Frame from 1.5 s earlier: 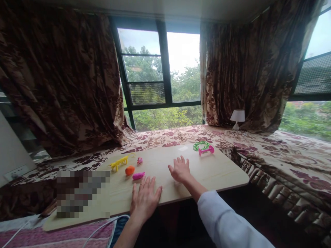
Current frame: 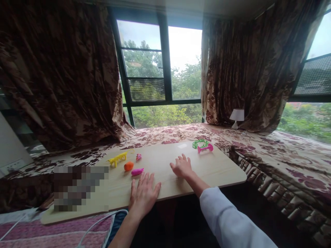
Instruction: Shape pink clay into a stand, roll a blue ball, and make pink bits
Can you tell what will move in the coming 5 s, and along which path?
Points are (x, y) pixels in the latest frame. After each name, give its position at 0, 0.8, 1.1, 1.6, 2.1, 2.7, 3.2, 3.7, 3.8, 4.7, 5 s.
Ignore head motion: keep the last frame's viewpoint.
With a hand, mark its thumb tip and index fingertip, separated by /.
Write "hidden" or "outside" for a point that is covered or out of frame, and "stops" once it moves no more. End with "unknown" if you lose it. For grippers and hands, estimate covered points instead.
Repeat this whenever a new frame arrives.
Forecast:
blue clay ball: hidden (181, 173) (181, 174) (180, 174) (183, 176) (187, 179) (183, 172) (180, 173) hidden hidden hidden
right hand: (173, 163)/(175, 161) (177, 163)/(177, 163) (178, 181)/(174, 173) (175, 165)/(176, 161) (161, 177)/(162, 170) (188, 177)/(186, 172) (181, 170)/(181, 167) (181, 173)/(175, 172) (177, 173)/(174, 172) (176, 177)/(173, 173) (170, 161)/(172, 161)

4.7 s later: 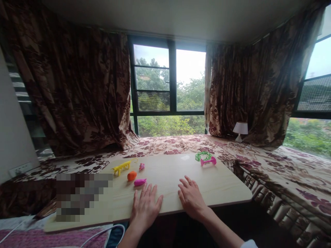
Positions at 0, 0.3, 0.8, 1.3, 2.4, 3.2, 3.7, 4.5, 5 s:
right hand: (180, 190)/(177, 186) (174, 173)/(176, 173) (174, 191)/(174, 183) (184, 183)/(184, 176) (170, 184)/(171, 177) (168, 184)/(168, 178) (185, 189)/(183, 180) (185, 185)/(184, 177) (169, 179)/(172, 174)

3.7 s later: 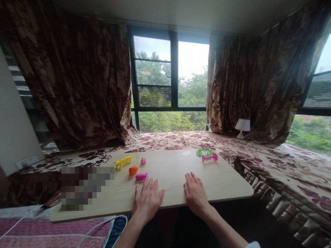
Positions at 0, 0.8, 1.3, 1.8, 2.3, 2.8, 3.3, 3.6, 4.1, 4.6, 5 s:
right hand: (186, 184)/(184, 175) (186, 180)/(185, 172) (170, 174)/(173, 168) (181, 193)/(178, 180) (179, 171)/(181, 168) (171, 185)/(172, 174) (182, 176)/(182, 170) (175, 193)/(173, 180) (179, 172)/(181, 167) (167, 187)/(167, 178) (176, 173)/(178, 169)

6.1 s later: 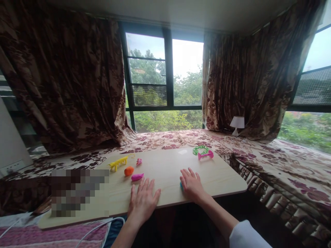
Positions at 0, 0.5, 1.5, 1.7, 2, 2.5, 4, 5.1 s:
right hand: (181, 178)/(180, 171) (163, 175)/(165, 168) (166, 173)/(169, 169) (175, 172)/(177, 167) (179, 184)/(175, 176) (171, 172)/(173, 168) (168, 191)/(167, 181) (170, 177)/(170, 178)

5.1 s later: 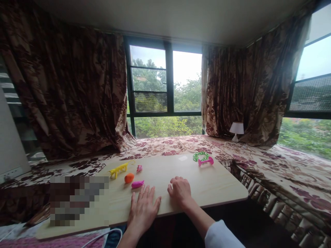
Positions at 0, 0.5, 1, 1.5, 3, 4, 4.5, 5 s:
right hand: (172, 185)/(172, 185) (187, 179)/(180, 177) (175, 180)/(173, 179) (176, 189)/(178, 182) (185, 180)/(182, 178) (186, 185)/(183, 183) (168, 183)/(169, 178) (188, 186)/(185, 181)

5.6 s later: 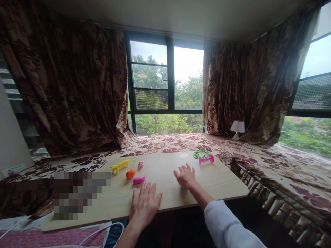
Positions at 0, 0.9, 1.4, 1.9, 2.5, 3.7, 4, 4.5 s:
right hand: (176, 172)/(178, 171) (178, 173)/(180, 172) (171, 190)/(170, 180) (182, 180)/(182, 178) (168, 176)/(171, 173) (177, 171)/(180, 168) (187, 185)/(185, 177) (171, 174)/(174, 171)

